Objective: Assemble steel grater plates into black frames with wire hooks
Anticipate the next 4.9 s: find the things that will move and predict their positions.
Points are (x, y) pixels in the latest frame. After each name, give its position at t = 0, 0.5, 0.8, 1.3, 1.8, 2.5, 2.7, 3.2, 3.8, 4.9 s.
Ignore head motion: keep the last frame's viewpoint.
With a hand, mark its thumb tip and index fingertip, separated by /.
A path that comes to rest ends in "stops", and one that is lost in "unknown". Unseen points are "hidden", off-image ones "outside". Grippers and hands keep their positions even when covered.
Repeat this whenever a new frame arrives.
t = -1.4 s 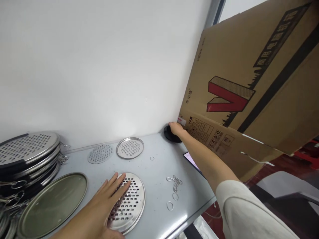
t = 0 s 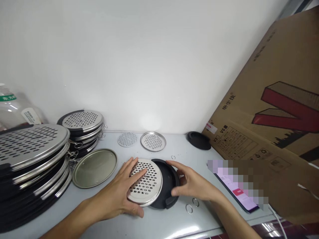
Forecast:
round black plastic frame: (162, 184) (159, 184) (158, 182) (158, 184) (150, 181) (144, 179) (146, 182) (145, 187) stops
small wire hook: hidden hidden hidden hidden hidden hidden hidden (193, 183) (185, 174) (187, 172)
left hand: (141, 217)/(145, 169) (148, 221)/(150, 173) (147, 222)/(150, 172) (150, 220)/(154, 172) (131, 202)/(143, 164) (137, 163)/(135, 155) (139, 166)/(140, 159) (139, 166)/(142, 163) (139, 169)/(141, 160) (176, 209)/(182, 211)
right hand: (171, 192)/(166, 161) (168, 209)/(162, 160) (167, 210)/(160, 159) (164, 212)/(158, 161) (151, 208)/(153, 173) (159, 176)/(160, 179) (161, 174)/(156, 170) (174, 160)/(173, 160) (191, 181)/(180, 172) (183, 169)/(182, 172)

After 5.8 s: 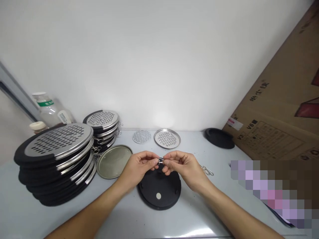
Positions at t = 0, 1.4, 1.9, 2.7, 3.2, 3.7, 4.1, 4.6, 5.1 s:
small steel ring: (159, 161) (155, 170) (157, 168) (161, 168) (160, 171) (160, 173) (159, 174) (158, 172) (160, 167)
small wire hook: (163, 161) (159, 171) (160, 169) (165, 168) (164, 172) (164, 173) (162, 175) (162, 173) (163, 168)
left hand: (160, 160)/(161, 159) (159, 167)/(161, 166) (159, 165)/(159, 161) (156, 167)/(161, 166) (163, 177)/(169, 164) (161, 179)/(170, 168) (163, 180)/(165, 173) (162, 176)/(163, 171) (157, 167)/(161, 165)
right hand: (164, 162)/(164, 160) (158, 172)/(160, 178) (161, 170)/(160, 175) (163, 168)/(161, 172) (163, 170)/(162, 177) (163, 172)/(162, 178) (162, 175)/(161, 183) (162, 172)/(162, 180) (162, 169)/(160, 171)

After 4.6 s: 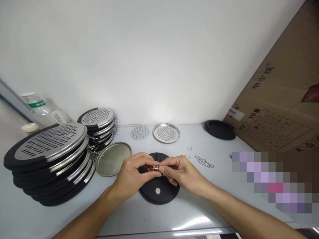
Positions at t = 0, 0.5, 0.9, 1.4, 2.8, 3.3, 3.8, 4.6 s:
small steel ring: (156, 168) (157, 163) (161, 169) (161, 151) (156, 153) (156, 153) (156, 154) (158, 154)
small wire hook: (159, 169) (160, 164) (162, 159) (164, 153) (168, 156) (170, 157) (169, 158) (169, 159)
left hand: (159, 172)/(160, 166) (155, 163)/(158, 161) (158, 169)/(164, 167) (158, 152)/(161, 150) (152, 154)/(156, 153) (151, 155)/(157, 154) (153, 156)/(159, 158) (155, 157)/(161, 158)
right hand: (159, 168)/(159, 176) (159, 165)/(158, 167) (160, 160)/(155, 169) (163, 152)/(161, 151) (163, 155)/(157, 156) (164, 156)/(156, 157) (163, 156)/(155, 159) (163, 156)/(158, 161)

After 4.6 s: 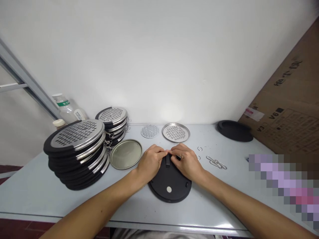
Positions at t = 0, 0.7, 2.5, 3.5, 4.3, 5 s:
round black plastic frame: (169, 177) (171, 177) (99, 112) stops
olive-green round metal tray: (126, 154) (126, 154) (126, 154) (142, 161) (165, 169) (168, 172)
thin perforated metal disc: (150, 131) (150, 131) (150, 131) (150, 131) (152, 135) (161, 160)
left hand: (165, 154)/(171, 155) (171, 163)/(172, 150) (104, 99)/(103, 101) (159, 173)/(158, 170) (154, 143)/(150, 137) (160, 166)/(156, 159)
right hand: (173, 154)/(169, 159) (177, 152)/(173, 153) (176, 156)/(180, 165) unknown

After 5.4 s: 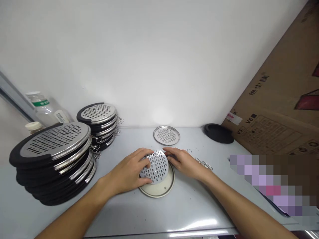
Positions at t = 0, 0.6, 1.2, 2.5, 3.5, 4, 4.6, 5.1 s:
thin perforated metal disc: (154, 167) (157, 174) (158, 177) (160, 179) (158, 185) (157, 185) (160, 185) (160, 182)
left hand: (148, 180)/(149, 171) (151, 190)/(152, 177) (151, 193)/(159, 164) (141, 163)/(149, 153) (146, 168)/(153, 159) stops
right hand: (168, 157)/(161, 149) (169, 160)/(161, 153) (170, 161)/(161, 153) (157, 181)/(152, 164) (157, 189)/(151, 177) (159, 189)/(148, 172) (159, 191)/(150, 177) (156, 193)/(146, 176)

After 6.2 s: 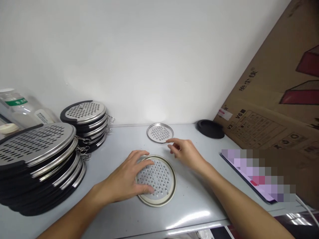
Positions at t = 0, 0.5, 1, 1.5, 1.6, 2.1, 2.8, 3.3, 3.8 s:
rimmed perforated steel grater plate: (160, 133) (160, 133) (161, 131) (169, 130) (169, 136) (152, 164) (152, 173) (151, 175) (150, 175)
left hand: (151, 193)/(155, 166) (145, 210)/(150, 171) (146, 202)/(148, 168) (145, 205)/(148, 166) (144, 203)/(147, 157) (138, 188)/(141, 149) (139, 193)/(146, 160) (136, 193)/(142, 159) (142, 192)/(146, 156)
right hand: (171, 145)/(166, 143) (181, 140)/(175, 137) (171, 137)/(166, 137) (188, 124)/(183, 127) (185, 126)/(180, 129) (164, 153)/(158, 149) (155, 167)/(165, 164) (154, 174)/(155, 156) (162, 197)/(154, 153)

